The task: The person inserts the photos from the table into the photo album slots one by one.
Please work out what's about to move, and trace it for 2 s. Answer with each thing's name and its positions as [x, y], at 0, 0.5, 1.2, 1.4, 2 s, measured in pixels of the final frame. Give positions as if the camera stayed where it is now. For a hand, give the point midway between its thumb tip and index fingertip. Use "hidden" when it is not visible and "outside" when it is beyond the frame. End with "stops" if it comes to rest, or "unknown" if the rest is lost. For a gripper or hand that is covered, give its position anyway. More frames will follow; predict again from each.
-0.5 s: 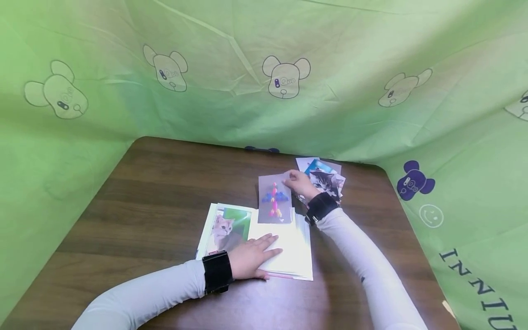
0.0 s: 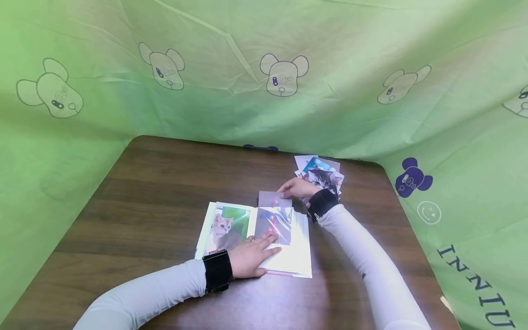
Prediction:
gray photo of a colorful toy: [275, 217] [274, 233] [274, 235] [274, 236] [272, 227]
left hand: [274, 265] [274, 266] [275, 264] [277, 264] [274, 250]
right hand: [280, 198] [276, 209] [277, 214] [280, 207] [325, 186]

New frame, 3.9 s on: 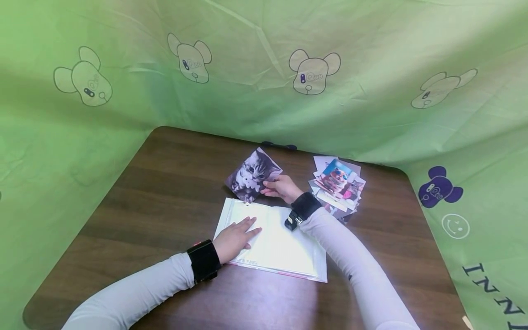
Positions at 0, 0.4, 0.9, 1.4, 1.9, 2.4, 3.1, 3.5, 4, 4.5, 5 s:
black-and-white kitten photo: [253, 176] [257, 187] [252, 204] [247, 228] [247, 234] stops
blue photo of a cat in sunglasses: [334, 178] [334, 178] [334, 178] [334, 178] [334, 178] [334, 178] [340, 182] [337, 181] [311, 183] [304, 183] [305, 186]
left hand: [255, 243] [255, 243] [252, 262] [253, 262] [253, 262] [255, 263] [260, 258] [284, 249] [292, 253] stops
right hand: [264, 186] [270, 193] [263, 187] [257, 205] [253, 208] [321, 178] [355, 182] [346, 182] [312, 190] [302, 193] [303, 195]

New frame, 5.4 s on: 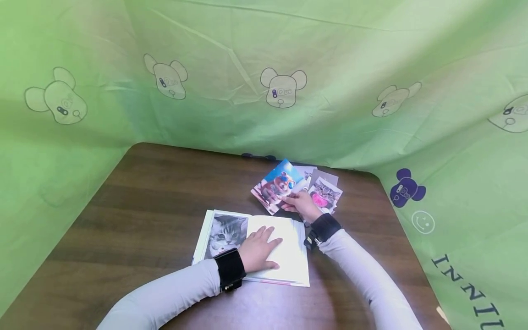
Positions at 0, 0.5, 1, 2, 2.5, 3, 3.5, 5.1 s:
blue photo of a cat in sunglasses: [278, 187] [276, 187] [273, 189] [272, 212] [272, 234] [271, 244] [272, 243] hidden
left hand: [280, 258] [283, 259] [283, 259] [271, 278] [271, 278] [270, 276] [271, 274] [208, 247]
right hand: [283, 199] [281, 200] [279, 204] [281, 192] [279, 211] [283, 220] [279, 223] unknown

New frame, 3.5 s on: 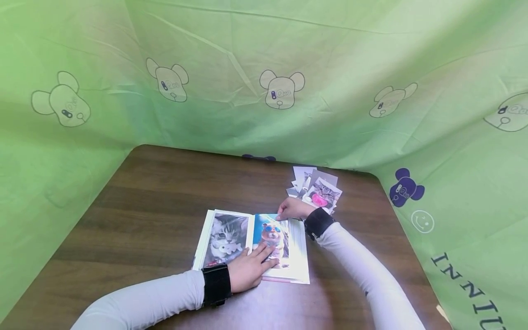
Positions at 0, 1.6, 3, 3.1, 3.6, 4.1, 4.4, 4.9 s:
photo of a tabby cat with a pink heart: [323, 196] hidden [242, 179] [240, 182] [242, 182] [240, 192] stops
left hand: [271, 272] [209, 246] [232, 248] stops

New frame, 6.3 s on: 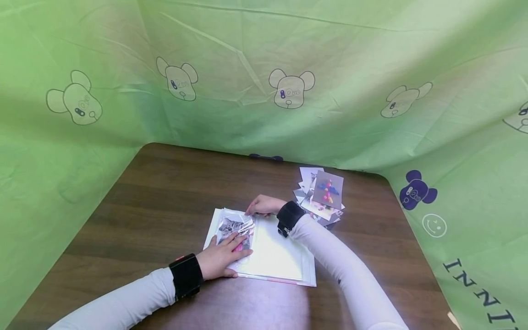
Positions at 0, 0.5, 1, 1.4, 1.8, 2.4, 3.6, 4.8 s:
gray photo of a colorful toy: [328, 191] [328, 191] [327, 191] [330, 192] [329, 193] [326, 199] [279, 183] [282, 204]
right hand: [246, 217] [285, 195] [334, 199] [338, 193] [335, 195] [348, 189] [287, 196] [298, 210]

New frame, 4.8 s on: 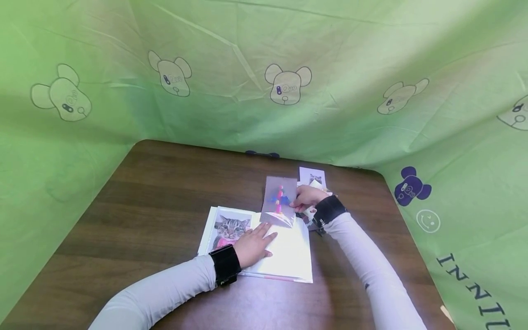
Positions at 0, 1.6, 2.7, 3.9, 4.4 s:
gray photo of a colorful toy: [279, 202] [276, 243] hidden hidden hidden
photo of a pale kitten with raised paws: hidden hidden [300, 177] [241, 179] [241, 190]
left hand: [276, 249] [274, 267] [215, 247] [242, 246] [241, 246]

